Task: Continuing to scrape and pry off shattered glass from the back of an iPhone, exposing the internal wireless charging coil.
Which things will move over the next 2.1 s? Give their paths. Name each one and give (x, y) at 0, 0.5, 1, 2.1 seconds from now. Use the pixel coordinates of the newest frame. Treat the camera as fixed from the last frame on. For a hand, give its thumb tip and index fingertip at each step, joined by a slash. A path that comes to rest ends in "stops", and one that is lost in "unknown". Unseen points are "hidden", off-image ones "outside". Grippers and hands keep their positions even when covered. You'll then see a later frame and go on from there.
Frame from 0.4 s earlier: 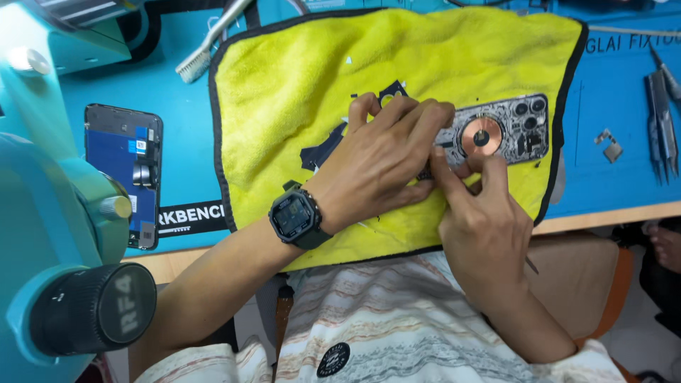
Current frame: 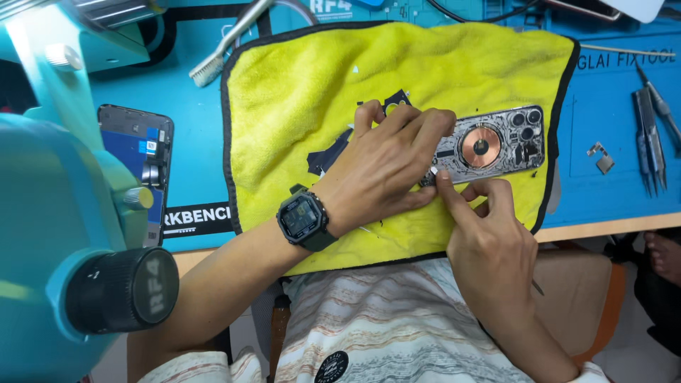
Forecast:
thin metal pry tool: (537, 287) (538, 279) (542, 264) (537, 253)
right hand: (475, 209)/(441, 167) (474, 196)/(437, 155) (479, 196)/(432, 151) (475, 187)/(436, 146)

